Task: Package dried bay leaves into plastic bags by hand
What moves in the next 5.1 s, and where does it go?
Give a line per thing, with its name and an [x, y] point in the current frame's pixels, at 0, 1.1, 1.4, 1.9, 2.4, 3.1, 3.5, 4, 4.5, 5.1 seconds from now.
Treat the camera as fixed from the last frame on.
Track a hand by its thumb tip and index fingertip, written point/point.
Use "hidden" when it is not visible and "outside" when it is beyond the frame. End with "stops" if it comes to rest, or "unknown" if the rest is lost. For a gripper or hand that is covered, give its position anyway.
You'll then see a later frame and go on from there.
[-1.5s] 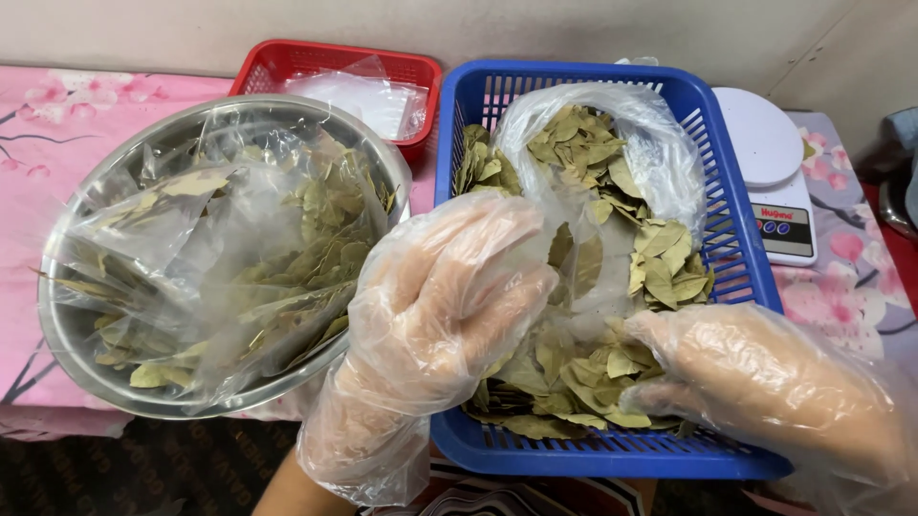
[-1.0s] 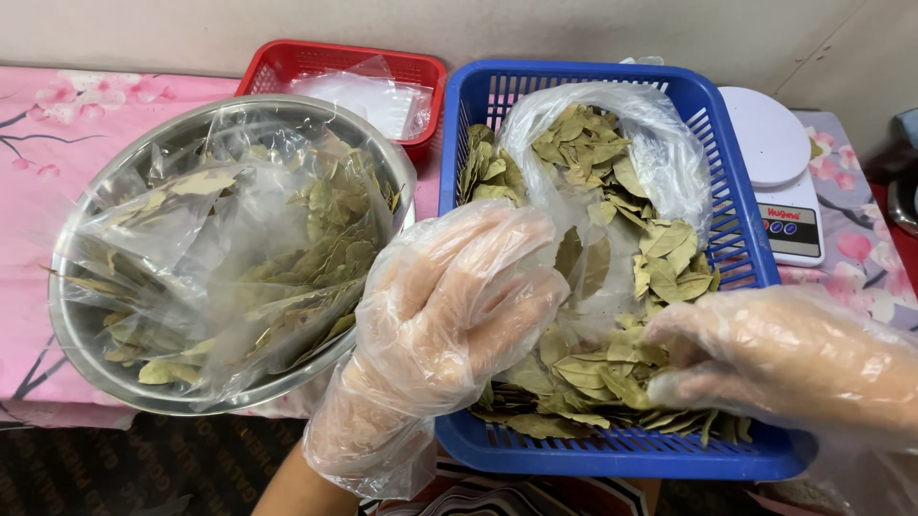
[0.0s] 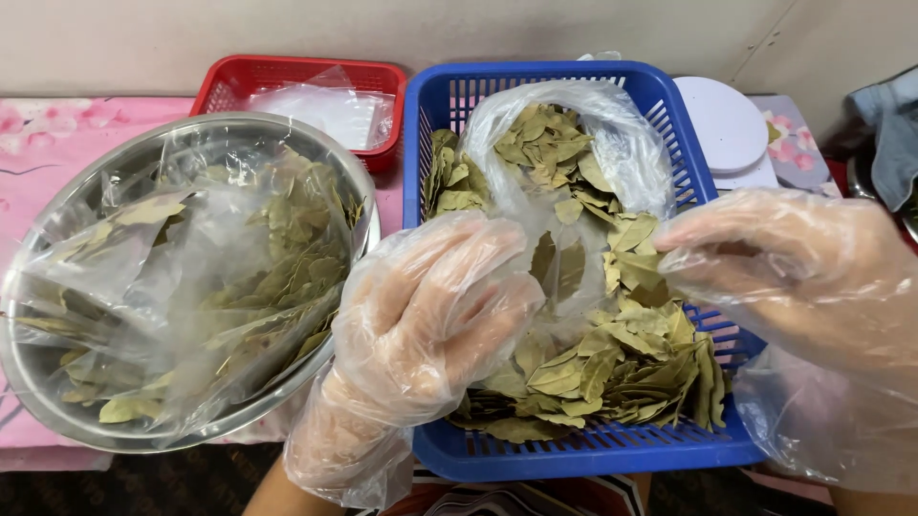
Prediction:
small clear plastic bag of bay leaves: [556, 262] [570, 195] [572, 186] [575, 196] [570, 210] [559, 179] [566, 177] [582, 181] [579, 182] [587, 171]
small pinch of dried bay leaves: [724, 249] [582, 141] [581, 157] [606, 169] [562, 209] hidden hidden hidden hidden hidden
stack of dried bay leaves: hidden hidden hidden hidden hidden hidden hidden [624, 288] [632, 113] [646, 49]
left hand: [522, 280]/[530, 281] [547, 161]/[542, 188] [540, 176]/[538, 198] [545, 211]/[542, 216] [550, 227]/[549, 173] [531, 203]/[512, 141] [538, 207]/[523, 151] [551, 209]/[544, 207] [549, 174]/[552, 187] [559, 183]/[560, 193]
right hand: [685, 281]/[665, 240] [598, 128]/[600, 100] [603, 156]/[597, 140] [682, 147]/[641, 137] [616, 178]/[572, 170] [638, 442]/[552, 336] [625, 406]/[574, 378] [606, 309]/[595, 285] [587, 154]/[587, 113] [565, 68]/[568, 48]

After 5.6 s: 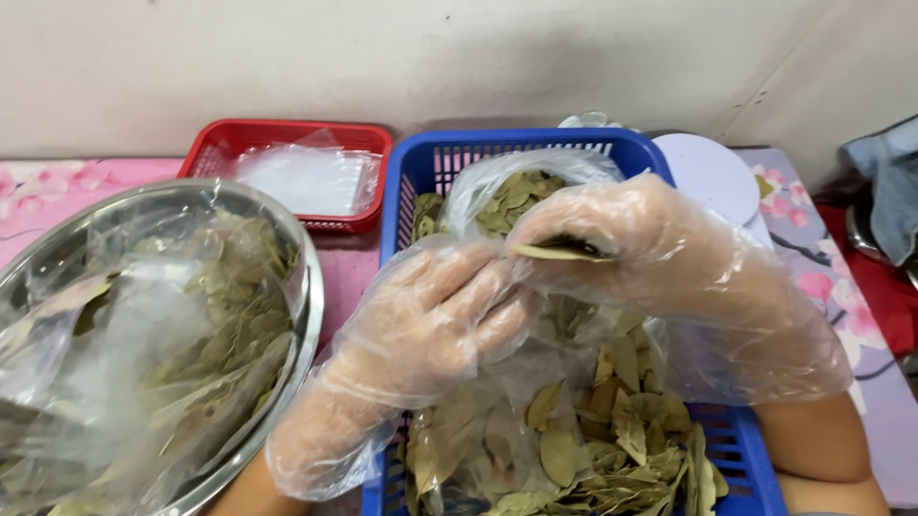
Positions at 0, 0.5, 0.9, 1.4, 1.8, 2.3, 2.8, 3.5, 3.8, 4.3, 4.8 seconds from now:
small clear plastic bag of bay leaves: [562, 308] [569, 322] [570, 335] [561, 321] [555, 323] [550, 308] [513, 254] [514, 282] [517, 289] [540, 297] [557, 305]
stack of dried bay leaves: [562, 249] [576, 252] [585, 261] [576, 242] hidden hidden hidden hidden hidden hidden hidden
small pinch of dried bay leaves: hidden hidden hidden hidden hidden hidden hidden hidden hidden [631, 271] [581, 246]
left hand: [522, 293]/[514, 306] [519, 302]/[524, 304] [525, 303]/[523, 308] [523, 300]/[518, 314] [521, 307]/[511, 274] [515, 303]/[507, 267] [482, 243]/[454, 225] [488, 263]/[458, 228] [491, 275]/[465, 238] [507, 296]/[485, 280] [528, 330]/[515, 297]
right hand: [528, 284]/[512, 247] [553, 298]/[534, 257] [578, 315]/[543, 263] [575, 266]/[555, 242] [739, 182]/[612, 217] [574, 250]/[561, 206] [598, 349]/[646, 303] [633, 388]/[594, 339] [631, 403]/[565, 347] [629, 300]/[608, 286] [586, 271]/[596, 219]

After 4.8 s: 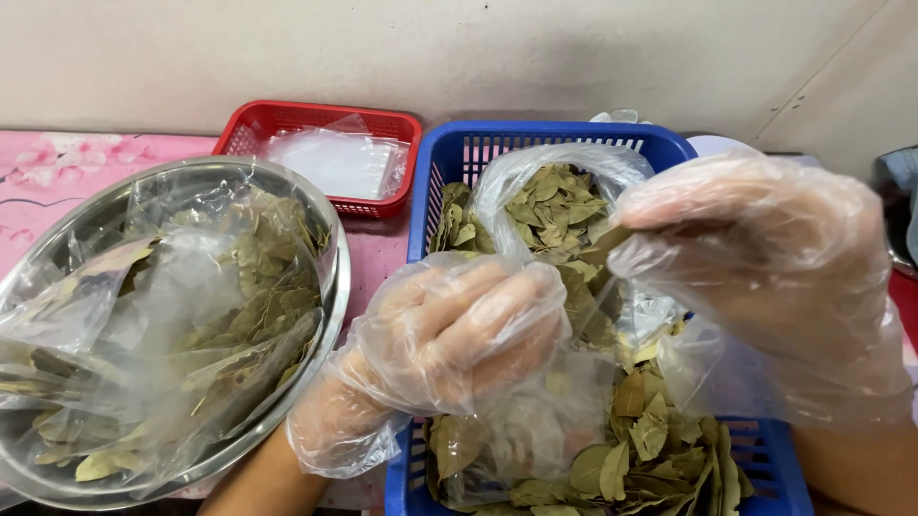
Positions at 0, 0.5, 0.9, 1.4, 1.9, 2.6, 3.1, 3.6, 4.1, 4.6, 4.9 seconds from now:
small clear plastic bag of bay leaves: [585, 298] [576, 329] [582, 328] [574, 287] [571, 297] [577, 283] [570, 310] [590, 316] [579, 316] [554, 309] [551, 307]
small pinch of dried bay leaves: [614, 239] [565, 281] hidden hidden hidden hidden hidden hidden hidden hidden hidden
small pinch of dried bay leaves: hidden hidden hidden hidden hidden [657, 145] [575, 263] hidden hidden hidden hidden
left hand: [552, 323]/[543, 287] [551, 326]/[558, 313] [556, 331]/[562, 314] [539, 282]/[530, 280] [538, 286]/[532, 289] [547, 299]/[549, 294] [542, 297]/[514, 272] [558, 287]/[564, 283] [557, 282]/[546, 237] [525, 226]/[552, 230] [524, 237]/[548, 235]
right hand: [618, 265]/[632, 212] [583, 284]/[567, 264] [591, 280]/[594, 259] [637, 406]/[653, 353] [647, 341]/[632, 356] [580, 181]/[603, 127] [578, 272]/[574, 255] [593, 267]/[586, 209] [589, 255]/[599, 254] [591, 249]/[589, 250] [586, 273]/[581, 278]

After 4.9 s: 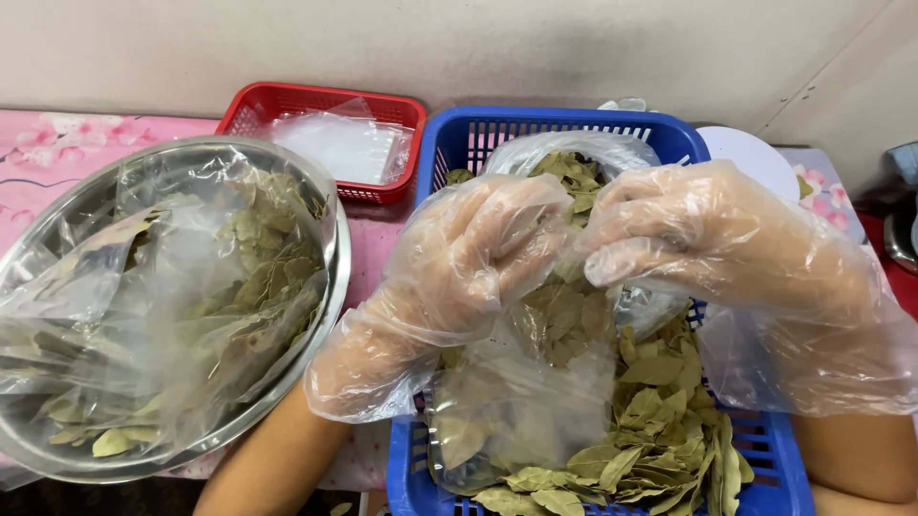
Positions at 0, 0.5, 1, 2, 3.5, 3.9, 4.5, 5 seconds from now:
small clear plastic bag of bay leaves: [567, 298] [570, 291] [569, 276] [590, 264] [246, 193] [22, 223] outside [52, 257]
left hand: [542, 227]/[567, 225] [544, 247]/[530, 197] [555, 272]/[533, 171] [547, 269]/[549, 267] [237, 163]/[219, 164] outside outside outside
right hand: [603, 264]/[596, 270] [623, 248]/[602, 244] [610, 242]/[614, 238] [654, 228]/[633, 244] [600, 259]/[580, 240] [600, 267]/[574, 243] [600, 279]/[565, 247] [604, 282]/[569, 252]

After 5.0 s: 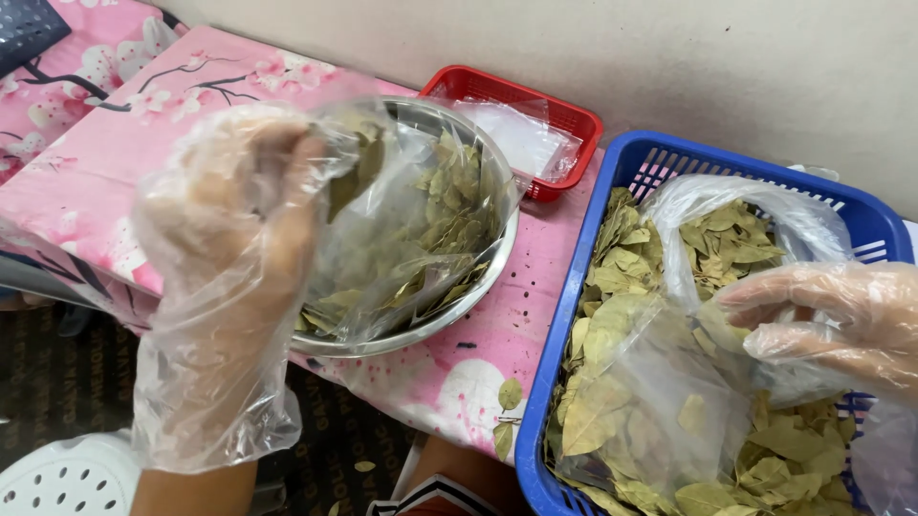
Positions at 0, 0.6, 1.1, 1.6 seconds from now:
small clear plastic bag of bay leaves: [351, 161] [453, 180] [456, 195] [472, 179]
left hand: [314, 136]/[311, 139] [442, 147]/[429, 136] [421, 213]/[418, 144] [475, 212]/[404, 139]
right hand: [763, 339]/[726, 299] [753, 342]/[712, 306] [749, 358]/[708, 316] [747, 366]/[709, 313]

